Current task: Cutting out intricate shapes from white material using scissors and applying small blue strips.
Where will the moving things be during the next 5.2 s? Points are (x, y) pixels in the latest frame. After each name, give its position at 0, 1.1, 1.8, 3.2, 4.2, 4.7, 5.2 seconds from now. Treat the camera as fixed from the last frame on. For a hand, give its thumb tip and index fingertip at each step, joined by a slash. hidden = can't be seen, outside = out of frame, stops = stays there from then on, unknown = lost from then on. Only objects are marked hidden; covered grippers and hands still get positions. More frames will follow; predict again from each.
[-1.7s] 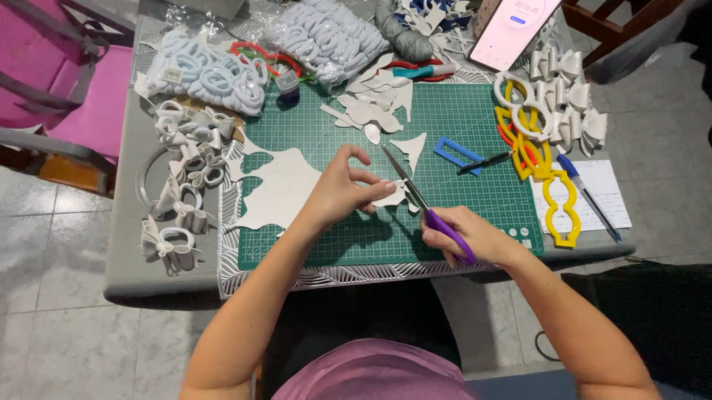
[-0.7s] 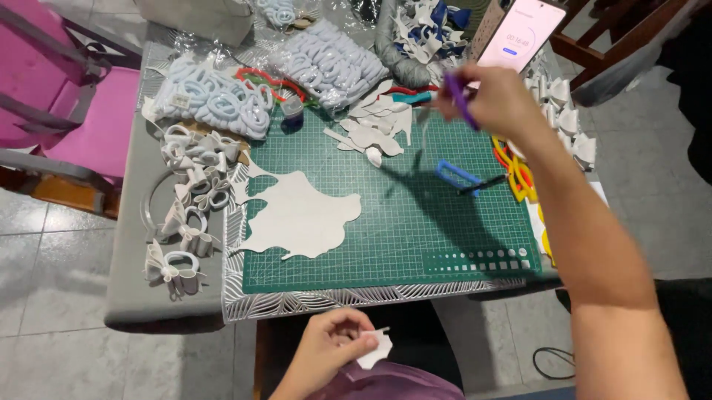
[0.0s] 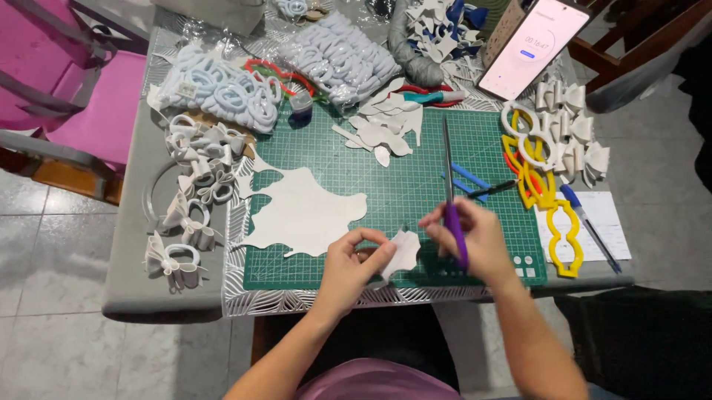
purple-handled scissors: (452, 208) (471, 234) (486, 246) (453, 320) (455, 326) stops
small white piece with a strip outline: (402, 252) (425, 238) (434, 235) (443, 256) (445, 259) (446, 261) (447, 267)
left hand: (394, 248)/(388, 245) (425, 242)/(421, 236) (431, 250)/(423, 246) (444, 271)/(428, 279) (446, 276)/(428, 283) (448, 270)/(446, 271) (451, 278)/(448, 279)
right hand: (423, 229)/(433, 217) (438, 253)/(453, 247) (442, 251)/(467, 257) (444, 352)/(440, 345) (439, 355)/(448, 355) stops

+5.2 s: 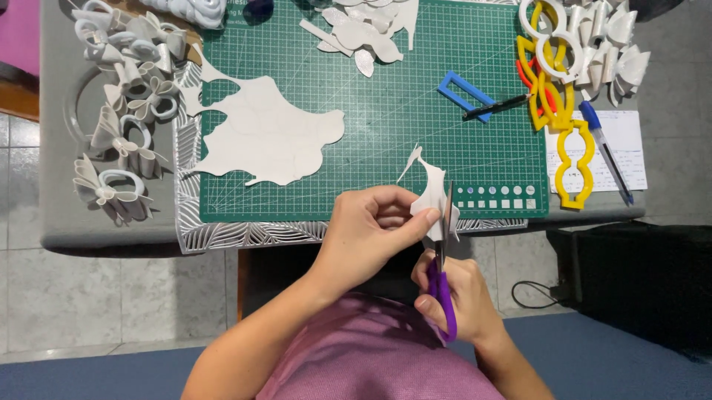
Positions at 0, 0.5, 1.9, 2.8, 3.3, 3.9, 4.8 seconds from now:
purple-handled scissors: (439, 267) (441, 268) (437, 254) (435, 229) (434, 214) (486, 156) outside
small white piece with a strip outline: (432, 201) (433, 203) (431, 211) (428, 188) (426, 175) (378, 160) (349, 184)
left hand: (436, 214)/(432, 216) (437, 213)/(433, 213) (434, 194)/(430, 194) (431, 171)/(427, 168) (429, 158)/(425, 153) (387, 142)/(384, 140) (366, 188)/(363, 171)
right hand: (417, 300)/(427, 293) (414, 296)/(430, 298) (409, 281)/(426, 280) (406, 250)/(421, 254) (406, 230)/(420, 237) (446, 173)/(459, 166) outside

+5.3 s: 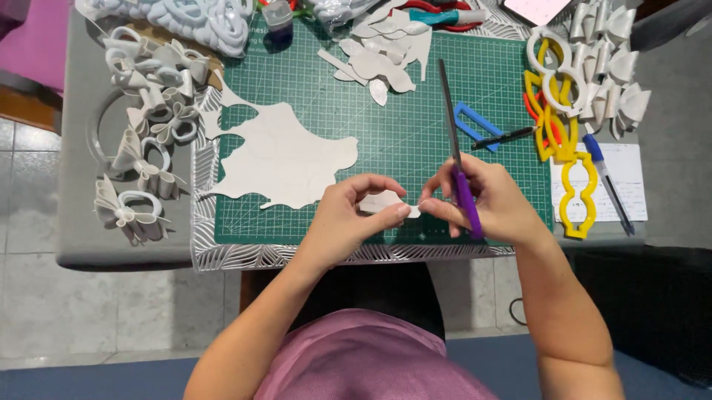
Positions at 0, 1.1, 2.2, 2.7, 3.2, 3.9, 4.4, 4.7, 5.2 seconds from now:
purple-handled scissors: (459, 177) (434, 271) (459, 250) (473, 227) (442, 282) stops
small white piece with a strip outline: (386, 204) (401, 201) (407, 204) (437, 205) (435, 187) (443, 196) (441, 196) (442, 197) (441, 204)
left hand: (408, 209)/(402, 190) (419, 210)/(417, 204) (439, 216)/(427, 218) (426, 235)/(427, 228) (429, 217)/(426, 220) (436, 227)/(435, 221) (435, 226)/(434, 222) (436, 227)/(435, 223) (437, 221)/(436, 217)
right hand: (425, 207)/(440, 195) (427, 306)/(417, 294) (427, 269)/(429, 269) (433, 236)/(442, 228) (427, 312)/(424, 300) (413, 305)/(420, 284) (412, 300)/(424, 288) stops

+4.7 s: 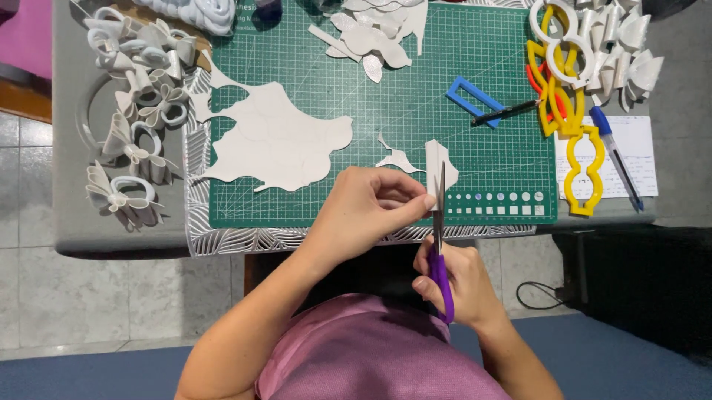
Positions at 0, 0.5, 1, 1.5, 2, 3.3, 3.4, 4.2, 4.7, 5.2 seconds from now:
purple-handled scissors: (437, 254) (437, 255) (439, 254) (439, 252) (441, 252) (433, 229) (444, 221) (484, 180) stops
small white piece with a strip outline: (435, 172) (434, 179) (435, 180) (435, 194) (435, 194) (423, 195) (404, 190) (326, 288) (317, 282) (294, 228)
white offcut with a thin tail: (396, 158) (396, 158) (396, 158) (396, 158) (396, 158) (396, 158) (396, 158) (396, 158) (367, 148) hidden
small wedge-shaped white offcut: hidden hidden hidden hidden hidden hidden (421, 197) (394, 200) (379, 161) hidden
left hand: (429, 203)/(429, 200) (429, 196)/(430, 193) (430, 197)/(429, 194) (431, 194)/(430, 191) (431, 194)/(430, 190) (418, 180)/(418, 175) (403, 174)/(402, 171) (320, 279)/(321, 279) (309, 272)/(311, 275) (280, 220)/(285, 220)
right hand: (407, 283)/(423, 274) (407, 282)/(422, 269) (408, 279)/(425, 273) (409, 280)/(423, 266) (410, 276)/(427, 272) (407, 252)/(422, 256) (419, 246)/(434, 246) (405, 196)/(413, 187) (387, 153)/(393, 142) outside

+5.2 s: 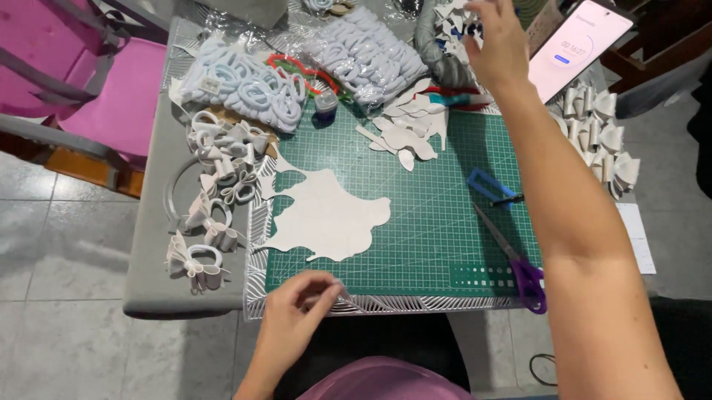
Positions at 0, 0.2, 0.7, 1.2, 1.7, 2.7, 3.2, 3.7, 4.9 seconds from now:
purple-handled scissors: (517, 261) (517, 261) (521, 262) (525, 270) (489, 301) (463, 338) (468, 398) (427, 380) (429, 375)
large irregular white sheet: (324, 217) (324, 217) (314, 211) (340, 242) (349, 248) (391, 261) stops
small white piece with a strip outline: (346, 296) (365, 209) (376, 160) stops
left hand: (340, 289)/(342, 289) (366, 203)/(364, 200) (387, 239)/(365, 202) (376, 309)/(388, 287) (385, 321)/(380, 311) (381, 345)/(375, 339) (400, 334)/(403, 335) (393, 338)/(395, 338) (396, 343)/(402, 340)
right hand: (467, 37)/(470, 8) (450, 124)/(447, 107) (520, 288)/(520, 272) (538, 303)/(531, 265) (501, 329)/(491, 296) (437, 356)/(445, 342) outside outside/(434, 395) outside/(435, 392)

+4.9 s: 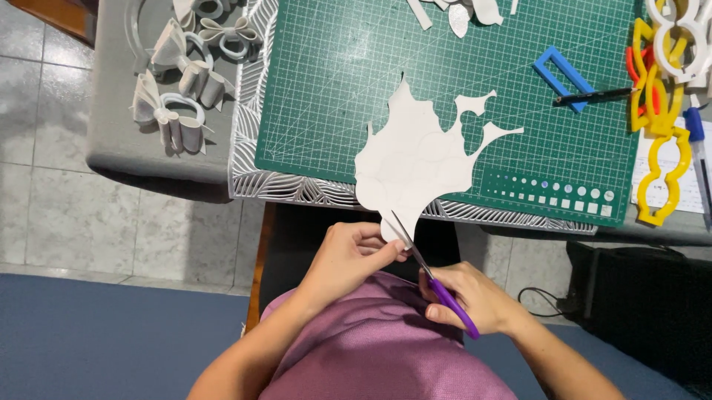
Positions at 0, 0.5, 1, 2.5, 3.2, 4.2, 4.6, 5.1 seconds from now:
large irregular white sheet: (414, 157) (416, 157) (408, 161) (423, 163) (437, 173) (450, 186) (453, 189) (456, 200)
left hand: (401, 245)/(407, 244) (405, 240)/(408, 241) (419, 243)/(413, 252) (416, 243)/(406, 255) (416, 244)/(392, 261) (415, 245)/(401, 262) (414, 245)/(409, 257) (414, 248)/(407, 261)
right hand: (425, 313)/(433, 302) (425, 313)/(433, 306) (426, 308)/(415, 303) (425, 307)/(425, 308) (427, 308)/(425, 308) (429, 312)/(432, 313) (431, 314)/(437, 316) (438, 314)/(440, 312)

